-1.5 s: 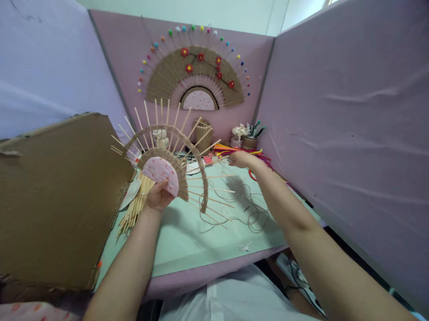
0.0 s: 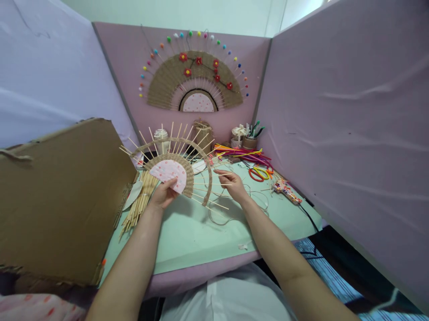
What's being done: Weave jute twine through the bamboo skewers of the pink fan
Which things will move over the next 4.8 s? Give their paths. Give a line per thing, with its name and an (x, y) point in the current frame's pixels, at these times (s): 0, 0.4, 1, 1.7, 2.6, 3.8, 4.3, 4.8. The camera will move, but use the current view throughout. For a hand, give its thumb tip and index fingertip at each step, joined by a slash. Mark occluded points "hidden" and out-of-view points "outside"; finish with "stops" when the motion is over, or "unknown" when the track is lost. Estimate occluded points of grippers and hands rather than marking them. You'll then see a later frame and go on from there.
pink fan frame with bare bamboo skewers: (173, 160) (169, 159) (164, 158) (170, 158) (162, 157) (165, 152) (201, 153) (190, 157)
jute twine strand: (231, 196) (229, 196) (225, 194) (227, 193) (223, 197) (227, 196) (240, 196) (234, 194)
left hand: (178, 179)/(177, 172) (175, 179)/(175, 173) (172, 177)/(169, 171) (176, 177)/(174, 170) (172, 175)/(169, 168) (175, 172)/(169, 165) (206, 169)/(204, 165) (196, 172)/(192, 168)
right hand: (219, 176)/(214, 171) (219, 181)/(213, 176) (223, 180)/(214, 177) (213, 187)/(210, 186) (218, 184)/(212, 182) (225, 188)/(221, 188) (239, 188)/(235, 188) (238, 197)/(232, 191)

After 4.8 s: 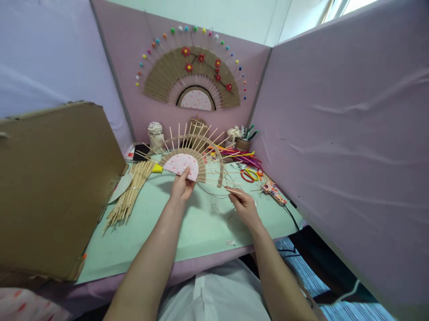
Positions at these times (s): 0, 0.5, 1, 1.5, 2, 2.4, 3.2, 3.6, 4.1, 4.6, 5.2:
pink fan frame with bare bamboo skewers: (186, 152) (182, 150) (181, 149) (184, 149) (191, 152) (190, 151) (189, 150) (196, 153) (202, 156) (200, 158) (204, 163)
jute twine strand: (227, 192) (230, 191) (229, 192) (228, 192) (232, 193) (234, 196) (232, 198) (238, 197) (234, 190) (226, 186) (226, 182)
left hand: (190, 168)/(186, 164) (190, 166)/(185, 163) (190, 165)/(183, 161) (191, 166)/(185, 161) (195, 168)/(192, 164) (196, 168)/(192, 164) (195, 168)/(190, 164) (199, 171)/(196, 166) (203, 173)/(201, 168) (201, 172)/(201, 168) (210, 179)/(213, 175)
right hand: (230, 194)/(224, 188) (236, 196)/(229, 191) (233, 195)/(226, 191) (228, 198)/(224, 193) (231, 195)/(229, 196) (234, 194)/(237, 200) (233, 202)/(230, 203) (243, 197)/(244, 197) (236, 194)/(237, 196) (229, 182)/(230, 183) (227, 177)/(231, 178)

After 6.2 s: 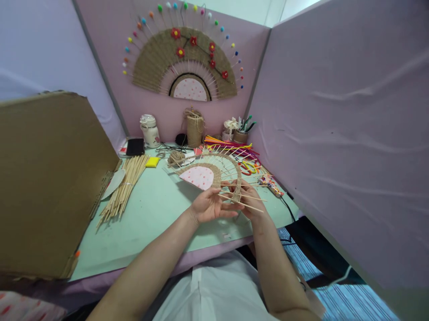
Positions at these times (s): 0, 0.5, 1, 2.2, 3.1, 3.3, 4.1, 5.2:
pink fan frame with bare bamboo skewers: (208, 168) (209, 168) (210, 167) (208, 167) (215, 167) (217, 168) (217, 165) (195, 180)
jute twine strand: (233, 185) (242, 185) (244, 188) (253, 196) (262, 191) (257, 191) (251, 190) (232, 187)
left hand: (223, 191)/(236, 193) (223, 192)/(232, 187) (223, 194)/(231, 187) (223, 193)/(228, 186) (229, 199)/(238, 196) (228, 199)/(238, 195) (223, 205)/(227, 197) (192, 225)/(199, 215)
right hand: (233, 185)/(234, 185) (237, 183)/(237, 186) (243, 185)/(244, 188) (258, 191)/(257, 190) (270, 187)/(271, 186) (257, 186)/(256, 188) (252, 185)/(252, 188) (225, 187)/(226, 191)

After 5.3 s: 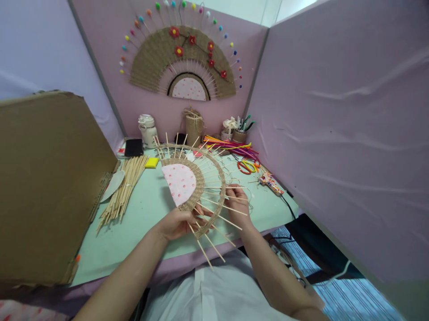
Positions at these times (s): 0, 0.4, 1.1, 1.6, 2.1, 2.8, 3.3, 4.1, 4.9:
pink fan frame with bare bamboo skewers: (196, 180) (196, 179) (201, 176) (201, 176) (204, 179) (206, 184) (204, 185) (205, 187) (183, 181)
jute twine strand: (233, 186) (227, 186) (235, 192) (238, 193) (241, 195) (237, 194) (243, 193) (248, 193) (221, 185)
left hand: (195, 224)/(202, 214) (194, 226)/(201, 216) (188, 197)/(192, 184) (189, 197)/(189, 181) (191, 199)/(189, 183) (190, 201)/(192, 187) (187, 199)/(191, 188) (185, 201)/(192, 191) (157, 187)/(166, 186)
right hand: (225, 186)/(227, 188) (224, 187)/(225, 187) (236, 189)/(237, 191) (242, 191)/(247, 196) (245, 193)/(247, 197) (234, 192)/(236, 197) (248, 190)/(250, 194) (253, 190)/(252, 192) (221, 182)/(226, 188)

